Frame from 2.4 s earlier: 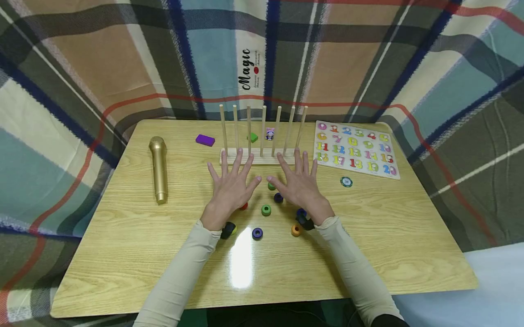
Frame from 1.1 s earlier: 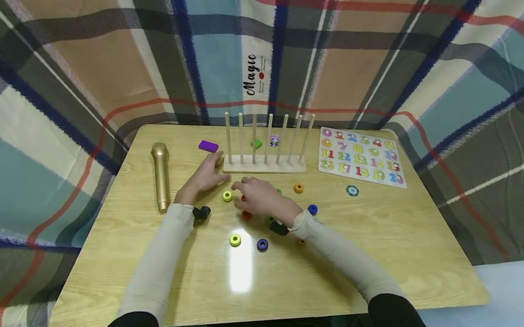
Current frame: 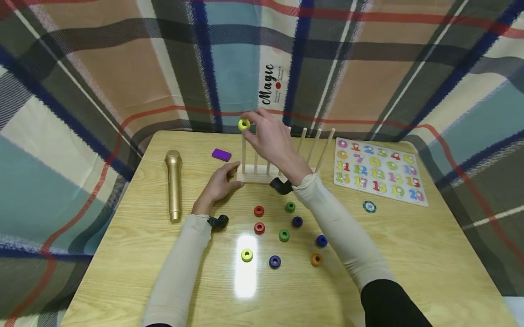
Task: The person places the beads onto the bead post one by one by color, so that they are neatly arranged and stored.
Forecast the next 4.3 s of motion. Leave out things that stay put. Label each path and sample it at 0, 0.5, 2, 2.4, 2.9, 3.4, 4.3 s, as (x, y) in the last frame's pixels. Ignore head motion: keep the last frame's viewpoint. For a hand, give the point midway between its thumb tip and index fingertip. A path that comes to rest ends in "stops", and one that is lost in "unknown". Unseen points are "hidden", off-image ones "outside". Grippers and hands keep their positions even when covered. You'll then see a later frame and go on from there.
yellow bead: (244, 124) (244, 172) stops
yellow bead: (246, 255) (246, 255) (246, 132) (244, 125) (244, 151) (244, 167) (244, 167)
red bead: (259, 211) (259, 211) (259, 211) (259, 211) (259, 211) (259, 211) (260, 160)
right hand: (236, 125) (238, 128) (238, 136) (235, 127) (236, 130) (249, 187) (255, 161)

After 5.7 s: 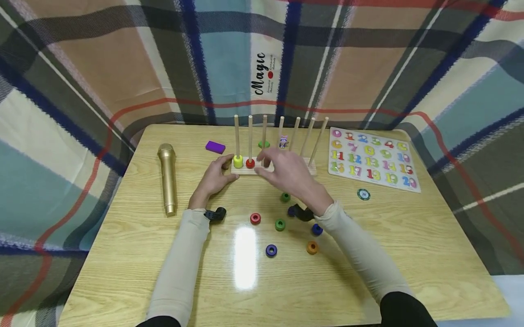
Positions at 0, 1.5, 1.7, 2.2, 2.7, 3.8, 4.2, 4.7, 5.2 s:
red bead: (255, 219) (250, 115) (251, 119) (250, 159) stops
dark purple bead: (292, 212) (292, 212) (292, 212) (292, 212) (292, 212) (265, 115) (265, 121) (262, 164) (262, 164)
right hand: (252, 165) (241, 116) (242, 119) (259, 115) (282, 202) (256, 114) (257, 118) (264, 183) (263, 251)

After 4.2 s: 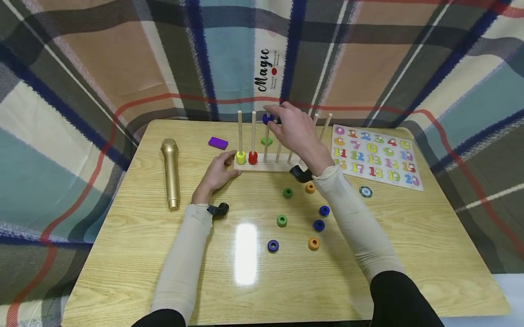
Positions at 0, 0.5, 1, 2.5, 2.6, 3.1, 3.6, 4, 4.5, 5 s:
dark purple bead: (268, 118) (265, 161) stops
dark purple bead: (273, 246) (273, 246) (271, 245) (265, 156) stops
green bead: (287, 193) (287, 193) (287, 193) (287, 193) (287, 193) (288, 194) (288, 196) (291, 133) (285, 115) (278, 161)
right hand: (260, 115) (267, 179) (265, 247) (262, 117) (264, 117) (277, 179) (279, 196) (283, 137) (278, 115) (279, 130)

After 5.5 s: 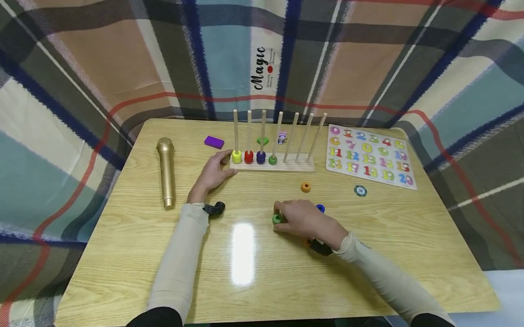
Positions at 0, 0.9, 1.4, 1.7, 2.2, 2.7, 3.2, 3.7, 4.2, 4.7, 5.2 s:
green bead: (277, 219) (282, 113) (277, 136) (275, 155) stops
orange bead: (305, 187) (305, 187) (305, 187) (305, 187) (308, 183) (305, 117) (297, 118) (287, 160) stops
orange bead: (308, 243) (308, 243) (308, 243) (308, 243) (308, 243) (308, 243) (308, 243) (308, 243) (310, 197) (313, 148) (298, 115)
right hand: (270, 221) (275, 112) (278, 113) (300, 143) (298, 184) (297, 120) (290, 118) (298, 142) (300, 238) (304, 152) (291, 115)

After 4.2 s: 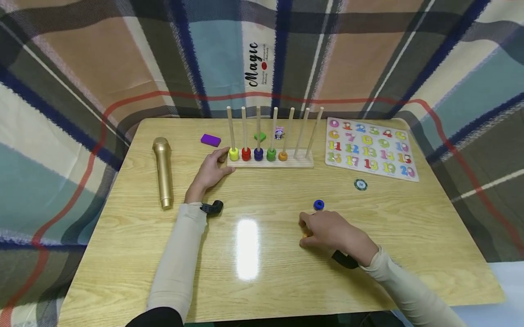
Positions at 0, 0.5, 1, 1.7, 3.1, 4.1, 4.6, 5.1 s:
orange bead: (308, 193) (308, 144) (292, 110) (282, 153) stops
blue bead: (318, 205) (318, 205) (318, 205) (318, 205) (308, 109) (293, 158) stops
blue bead: (315, 219) (315, 219) (315, 219) (315, 219) (315, 219) (314, 219) (311, 165) (307, 110)
right hand: (298, 236) (298, 149) (285, 111) (300, 158) (300, 110) (304, 216) (303, 167) (300, 110)

